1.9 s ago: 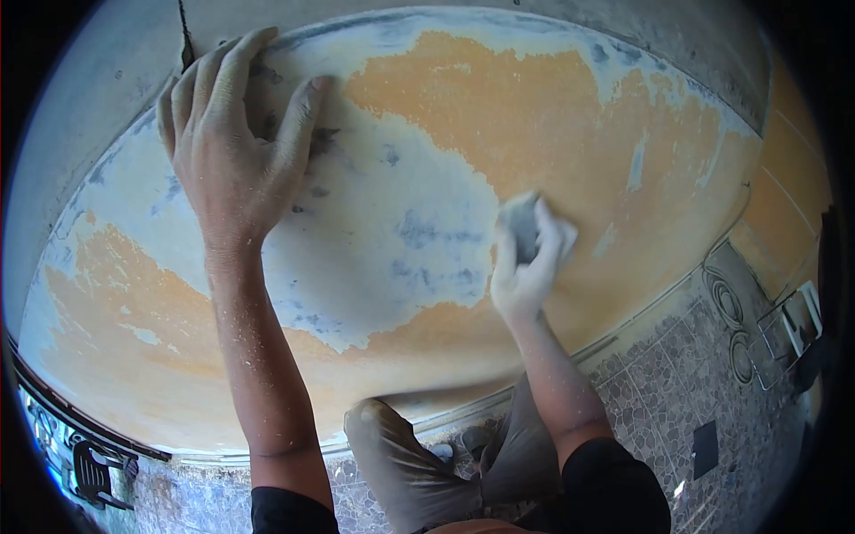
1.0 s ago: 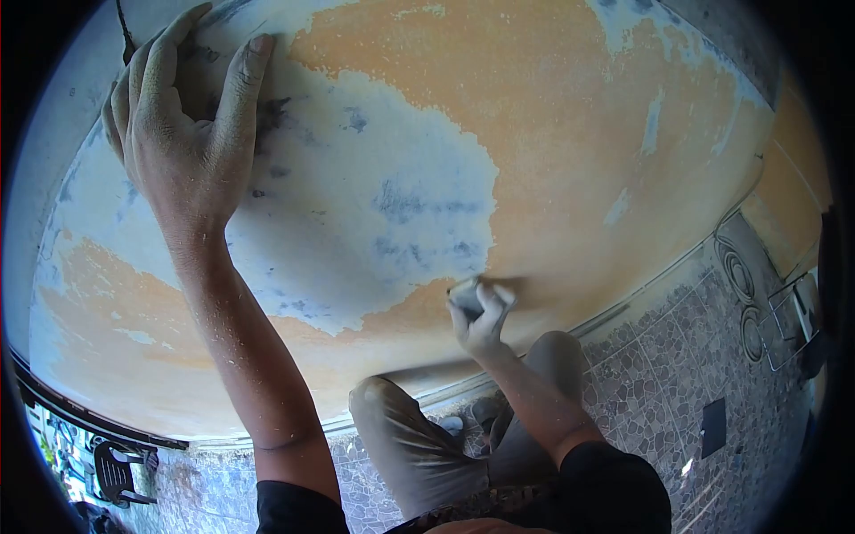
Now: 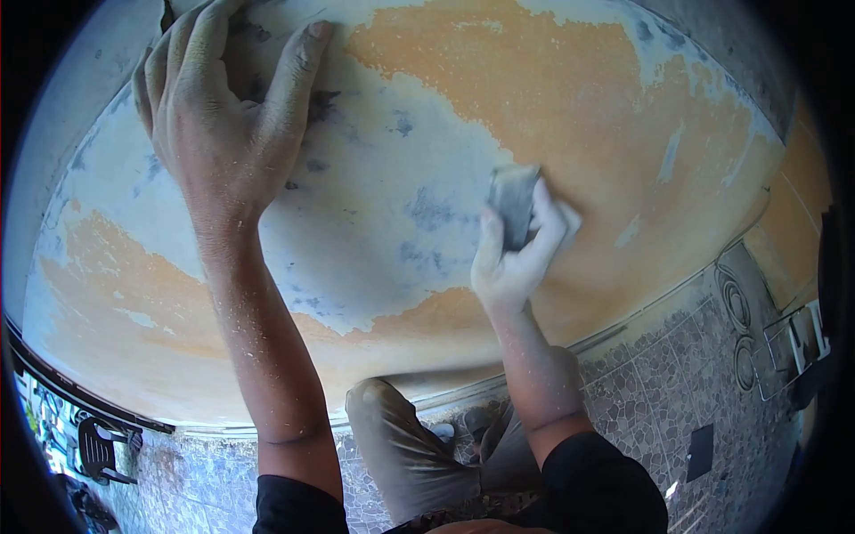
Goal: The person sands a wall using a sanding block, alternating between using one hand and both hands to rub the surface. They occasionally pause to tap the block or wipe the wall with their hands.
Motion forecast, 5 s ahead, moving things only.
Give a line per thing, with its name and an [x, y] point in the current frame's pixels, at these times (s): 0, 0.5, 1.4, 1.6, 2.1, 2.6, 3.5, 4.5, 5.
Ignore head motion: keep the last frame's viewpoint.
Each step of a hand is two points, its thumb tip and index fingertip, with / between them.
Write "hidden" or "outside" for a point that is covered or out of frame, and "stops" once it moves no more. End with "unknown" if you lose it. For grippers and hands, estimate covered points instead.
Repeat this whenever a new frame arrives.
gray sanding block: [516, 208] [521, 111] [513, 239] [515, 206] [532, 188] [563, 203] [480, 300] [460, 314] [458, 307]
left hand: [322, 43]/outside [326, 46]/outside [329, 49]/outside [286, 43]/[233, 4] [327, 47]/outside [327, 44]/outside [320, 37]/outside [328, 47]/outside [323, 45]/outside
right hand: [476, 211]/[538, 184] [476, 113]/[546, 78] [480, 240]/[533, 218] [476, 204]/[539, 178] [495, 186]/[556, 163] [542, 200]/[585, 187] [456, 308]/[482, 286] [446, 313]/[464, 296] [436, 312]/[460, 293]

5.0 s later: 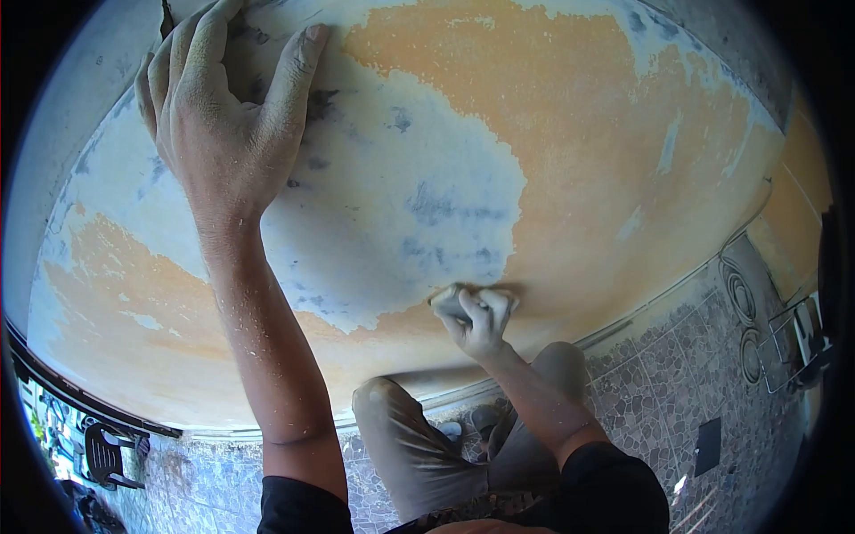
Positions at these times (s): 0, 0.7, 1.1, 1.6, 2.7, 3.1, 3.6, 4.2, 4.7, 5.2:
gray sanding block: [462, 303] [482, 289] [477, 307] [450, 252] [478, 287] [542, 145] [556, 167] [518, 181] [543, 174] [528, 168]
right hand: [440, 308]/[464, 289] [459, 286]/[501, 263] [455, 303]/[487, 288] [413, 264]/[454, 228] [448, 291]/[492, 271] [509, 139]/[565, 113] [528, 162]/[576, 141] [492, 181]/[544, 154] [503, 182]/[560, 159] [493, 184]/[548, 148]

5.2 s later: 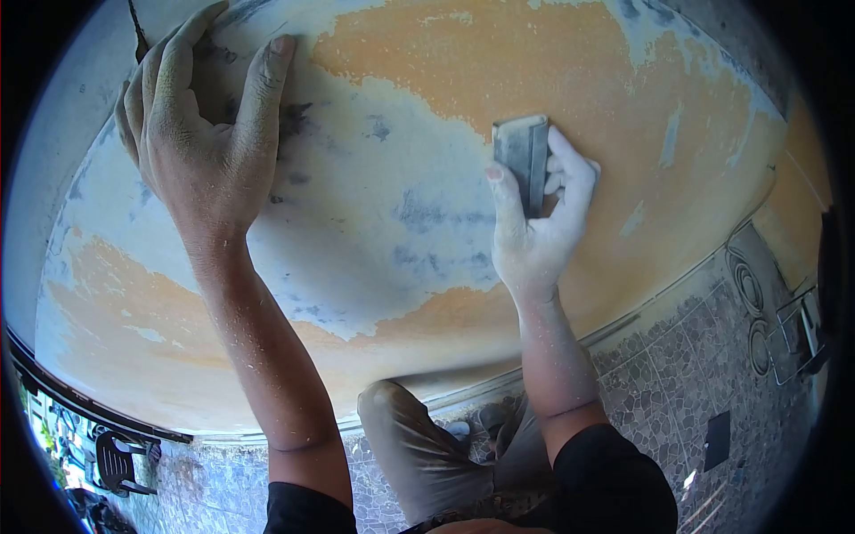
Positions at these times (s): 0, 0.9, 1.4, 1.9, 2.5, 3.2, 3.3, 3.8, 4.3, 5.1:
gray sanding block: [521, 168] [459, 314] [488, 321] [472, 313] [467, 321] [469, 283] [526, 186] [521, 212] [509, 252] [495, 234]
right hand: [485, 186]/[542, 146] [434, 323]/[455, 299] [464, 317]/[497, 302] [451, 313]/[483, 298] [443, 319]/[475, 301] [447, 290]/[478, 262] [492, 187]/[552, 151] [479, 215]/[538, 178] [478, 253]/[525, 234] [470, 236]/[520, 206]

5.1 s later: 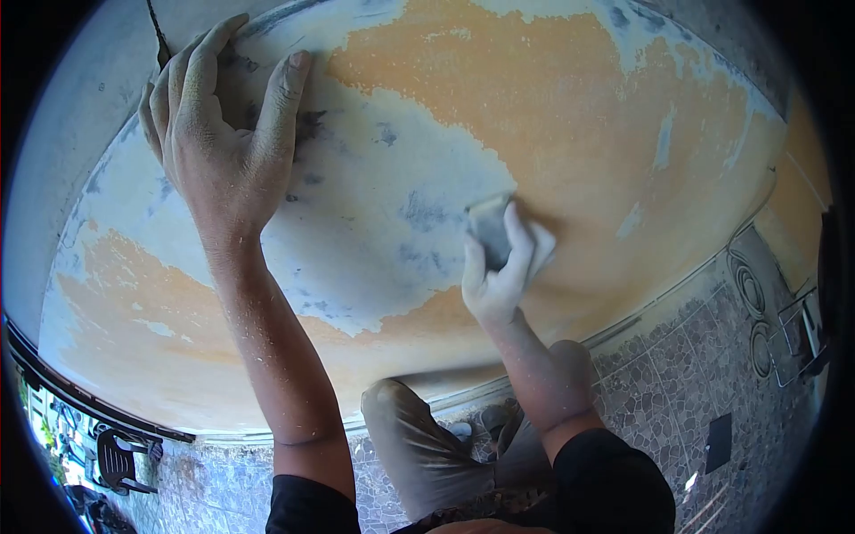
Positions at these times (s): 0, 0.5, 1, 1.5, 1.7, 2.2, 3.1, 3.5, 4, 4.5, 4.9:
gray sanding block: [494, 234] [505, 224] [535, 173] [507, 193] [459, 327] [438, 322] [506, 206] [496, 257] [492, 285] [488, 266] [443, 328]
left hand: [309, 70]/[248, 21] [307, 71]/[244, 24] [304, 72]/[239, 27] [308, 52]/[244, 22] [282, 63]/[226, 35] [287, 59]/[229, 34] [281, 64]/[226, 34] [282, 66]/[228, 35] [276, 64]/[226, 36] [301, 64]/[243, 19] [276, 69]/[223, 35]
right hand: [471, 235]/[518, 206] [475, 225]/[523, 194] [511, 169]/[563, 141] [467, 205]/[519, 170] [441, 331]/[458, 317] [415, 327]/[437, 309] [477, 206]/[527, 174] [474, 257]/[514, 233] [468, 286]/[504, 264] [463, 271]/[496, 244] [422, 342]/[424, 326]

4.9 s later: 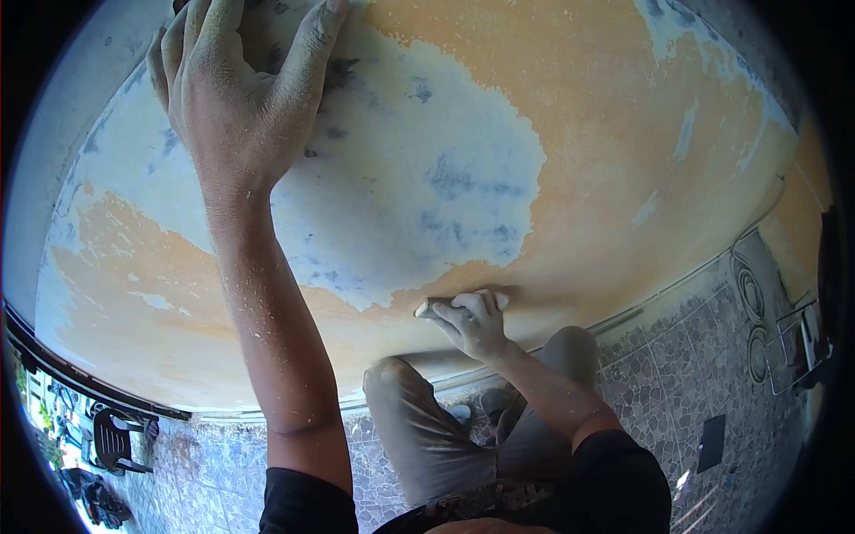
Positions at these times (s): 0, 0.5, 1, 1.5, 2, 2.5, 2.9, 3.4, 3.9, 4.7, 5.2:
gray sanding block: [454, 306] [458, 300] [465, 305] [464, 301] [453, 305] [462, 285] [494, 300] [518, 347] [509, 352] [514, 159] [413, 42]
left hand: [307, 15]/outside [341, 2]/outside [338, 25]/outside [348, 10]/outside [311, 19]/outside [346, 14]/outside [361, 84]/[301, 1] [504, 344]/[508, 302] [503, 355]/[486, 288] [552, 162]/[583, 131] [463, 43]/outside
right hand: [431, 320]/[435, 303] [432, 310]/[439, 289] [457, 306]/[475, 288] [444, 304]/[458, 287] [432, 314]/[440, 297] [437, 294]/[459, 268] [517, 275]/[501, 250] [539, 300]/[489, 316] [558, 282]/[532, 266] outside outside

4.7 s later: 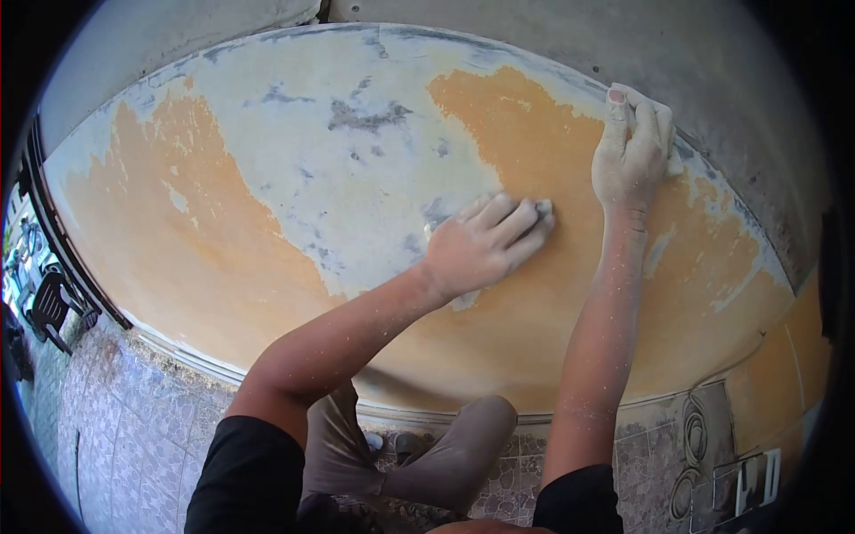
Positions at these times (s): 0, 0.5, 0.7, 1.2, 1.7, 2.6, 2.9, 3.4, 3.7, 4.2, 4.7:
gray sanding block: [492, 222] [452, 115] [417, 255] [445, 251] [425, 320] [355, 225] [395, 322] [389, 329] [377, 230] [360, 226] [256, 229]
left hand: [520, 235]/[550, 218] [485, 127]/[493, 95] [431, 260]/[455, 244] [473, 270]/[508, 250] [444, 333]/[467, 324] [376, 221]/[352, 199] [421, 329]/[430, 318] [412, 328]/[424, 318] [396, 229]/[372, 206] [379, 225]/[351, 203] [269, 215]/[241, 209]

